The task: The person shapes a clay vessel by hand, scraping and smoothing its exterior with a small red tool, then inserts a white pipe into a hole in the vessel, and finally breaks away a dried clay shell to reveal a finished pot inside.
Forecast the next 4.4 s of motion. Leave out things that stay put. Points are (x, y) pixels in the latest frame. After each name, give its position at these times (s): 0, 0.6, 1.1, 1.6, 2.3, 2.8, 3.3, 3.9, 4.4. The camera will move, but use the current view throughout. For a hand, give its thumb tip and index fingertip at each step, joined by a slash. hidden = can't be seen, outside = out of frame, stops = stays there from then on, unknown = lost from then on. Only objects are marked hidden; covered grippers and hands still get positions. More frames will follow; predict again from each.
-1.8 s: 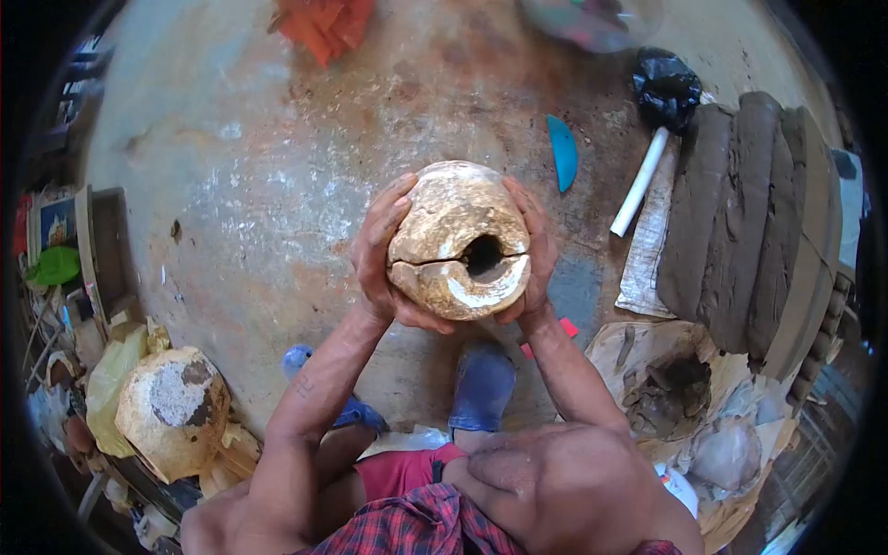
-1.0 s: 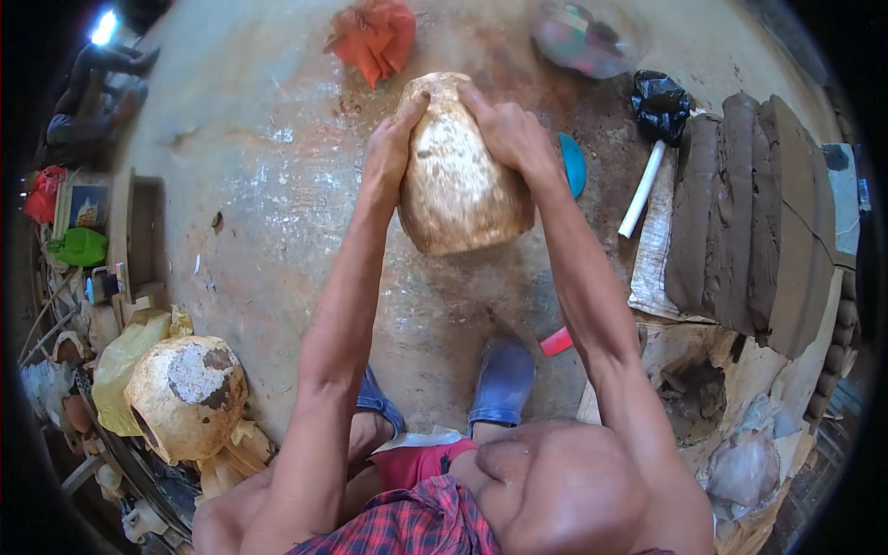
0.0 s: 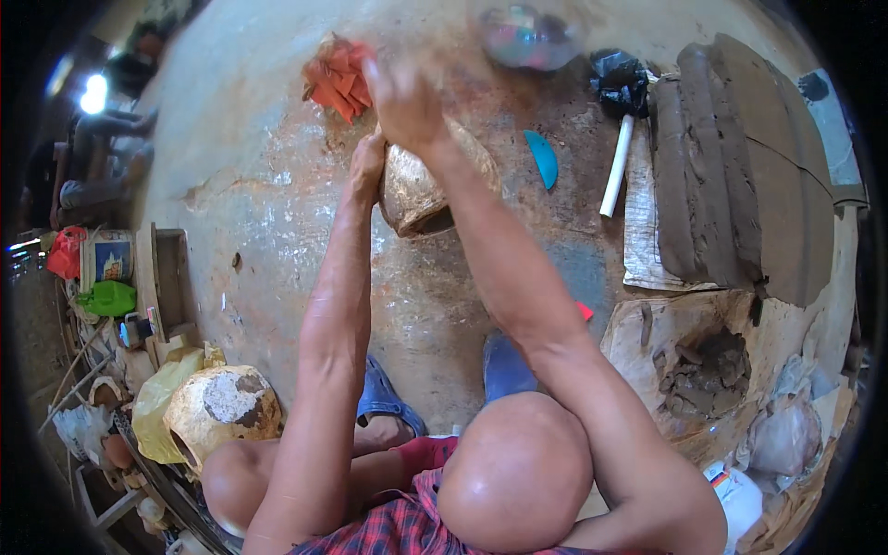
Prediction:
cream and brown plaster mold: (427, 183) (432, 173) (422, 174) (423, 172) (419, 171) (422, 172) (427, 174) (432, 163) (428, 162)
left hand: (390, 125)/(401, 135) (378, 114)/(401, 126) (384, 118)/(402, 131) (387, 118)/(405, 130) (379, 112)/(394, 120) (383, 107)/(403, 114) (385, 111)/(403, 121) (354, 102)/(347, 105) (453, 205)/(458, 197)
right hand: (365, 69)/(372, 89) (437, 223)/(430, 210) (396, 194)/(393, 180) (402, 185)/(401, 167) (389, 221)/(385, 202) (412, 238)/(395, 224) (416, 259)/(403, 226) (460, 252)/(449, 230) (416, 142)/(479, 109)

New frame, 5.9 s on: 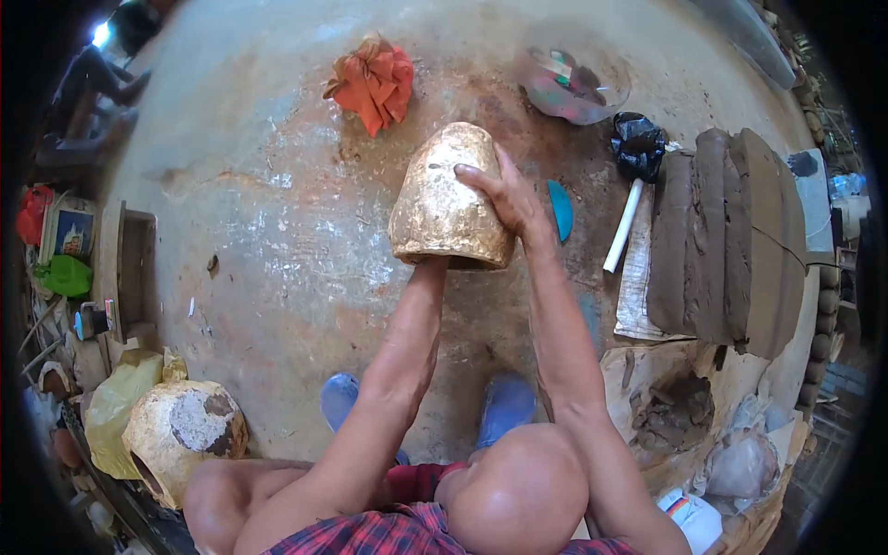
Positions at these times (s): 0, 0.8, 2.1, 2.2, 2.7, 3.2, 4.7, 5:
cream and brown plaster mold: (452, 197) (465, 201) (447, 203) (448, 205) (464, 213) (450, 208) (438, 210) (436, 208)
thin short clay coil: (627, 368) (627, 368) (627, 368) (627, 368) (607, 349) hidden hidden hidden
left hand: (457, 196)/(454, 180) (497, 205)/(486, 175) (493, 280)/(464, 231) (494, 281)/(461, 232) (409, 170)/(381, 136) (425, 169)/(414, 158) (424, 179)/(401, 163) (426, 178)/(402, 160)
right hand: (460, 175)/(491, 149) (487, 161)/(487, 149) (516, 222)/(535, 201) (573, 291)/(585, 279) (605, 357)/(611, 345) (416, 240)/(425, 217) (423, 204)/(424, 187) (408, 206)/(413, 190)

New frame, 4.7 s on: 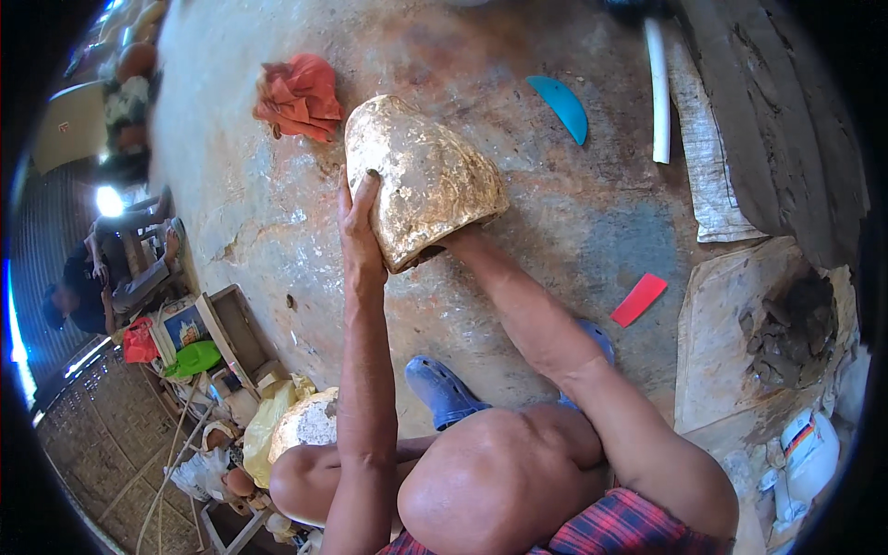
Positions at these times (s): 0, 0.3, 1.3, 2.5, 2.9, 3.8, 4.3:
left hand: (369, 174)/(361, 156) (369, 171)/(359, 154) (364, 170)/(370, 157) (346, 166)/(374, 151) (344, 165)/(371, 151) (353, 193)/(329, 167) (434, 252)/(345, 199)
right hand: (409, 177)/(411, 154) (400, 185)/(405, 161) (410, 164)/(417, 143) (394, 238)/(389, 212) (413, 251)/(407, 232) (419, 224)/(410, 215) (401, 208)/(393, 196)

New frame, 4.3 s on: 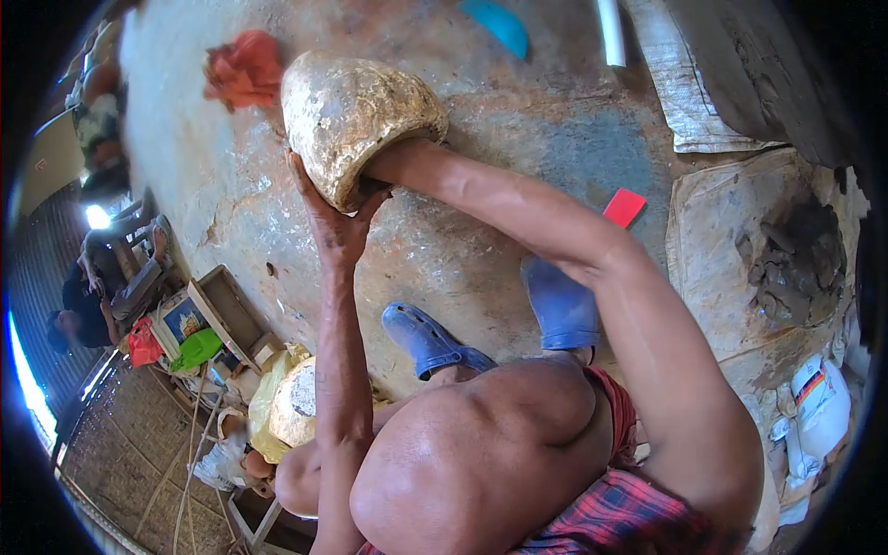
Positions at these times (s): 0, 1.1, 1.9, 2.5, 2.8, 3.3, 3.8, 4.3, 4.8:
cream and brown plaster mold: (361, 126) (360, 126) (362, 124) (364, 124) (362, 127) (365, 126) (344, 131) (343, 126) (350, 117)
left hand: (388, 192)/(291, 153) (387, 196)/(294, 155) (387, 192)/(292, 153) (385, 193)/(292, 154) (385, 194)/(292, 156) (391, 195)/(295, 156) (296, 162)/(281, 149) (282, 128)/(306, 114) (286, 119)/(302, 108)
right hand: (350, 154)/(342, 144) (391, 217)/(372, 190) (347, 152)/(341, 141) (407, 210)/(398, 171) (391, 232)/(372, 193) (400, 219)/(376, 176) (738, 245)/(751, 232) (796, 303)/(826, 316) (794, 283)/(808, 300)

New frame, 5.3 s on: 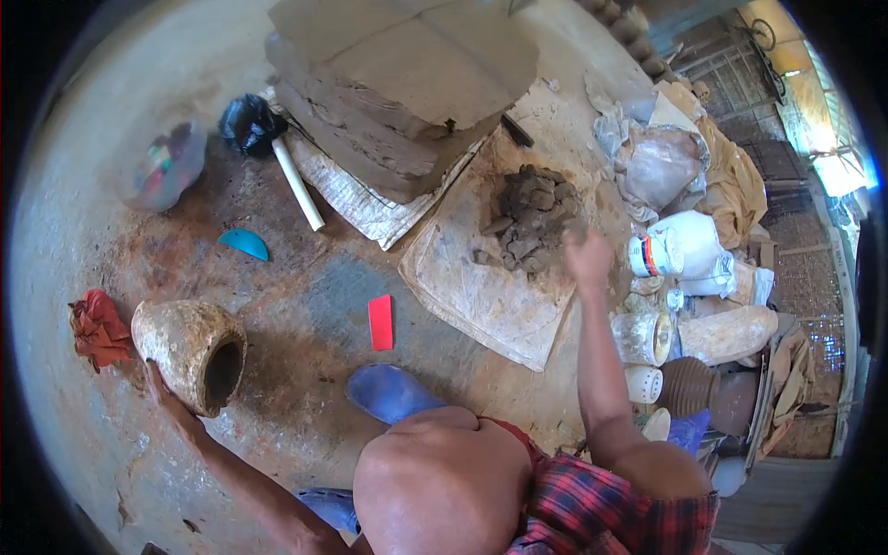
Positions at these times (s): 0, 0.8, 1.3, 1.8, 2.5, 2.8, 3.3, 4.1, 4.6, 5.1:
thick hand-sized clay piece: (574, 230) (369, 287) (369, 308) (347, 314) (338, 281) (312, 314) (266, 351) hidden hidden hidden
left hand: (153, 361)/(149, 358) (332, 255)/(350, 223) (326, 284)/(322, 219) (301, 290)/(307, 221) (268, 290)/(299, 228) (281, 321)/(283, 280) (262, 337)/(260, 335) (266, 347)/(258, 344) (273, 353)/(264, 349) (276, 354)/(265, 348)
right hand: (571, 234)/(585, 234) (369, 262)/(337, 215) (370, 308)/(349, 220) (343, 294)/(328, 210) (304, 293)/(314, 230) (279, 269)/(283, 211) (177, 302)/(165, 290) (164, 314)/(168, 298) (164, 323)/(167, 299) (164, 336)/(167, 304)

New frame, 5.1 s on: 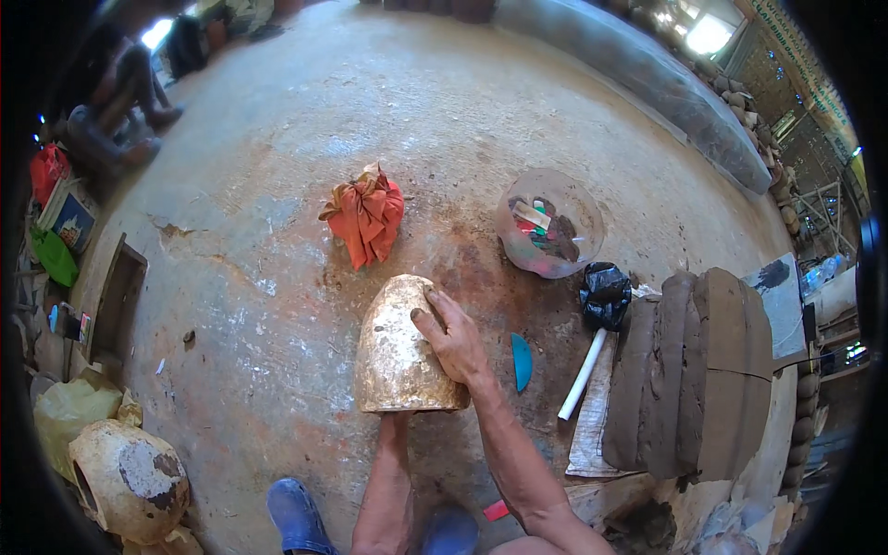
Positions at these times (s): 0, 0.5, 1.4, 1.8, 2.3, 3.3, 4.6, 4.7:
left hand: (430, 421)/(427, 406) (429, 421)/(427, 404) (435, 411)/(435, 392) (438, 377)/(441, 357) (447, 386)/(452, 366) (460, 409)/(464, 383) (449, 355)/(438, 330) (448, 348)/(438, 322)
right hand: (415, 316)/(432, 294) (416, 317)/(435, 293) (439, 328)/(455, 306) (441, 308)/(449, 291) (449, 300)/(450, 283) (458, 291)/(449, 277) (455, 298)/(453, 279) (455, 299)/(455, 280)

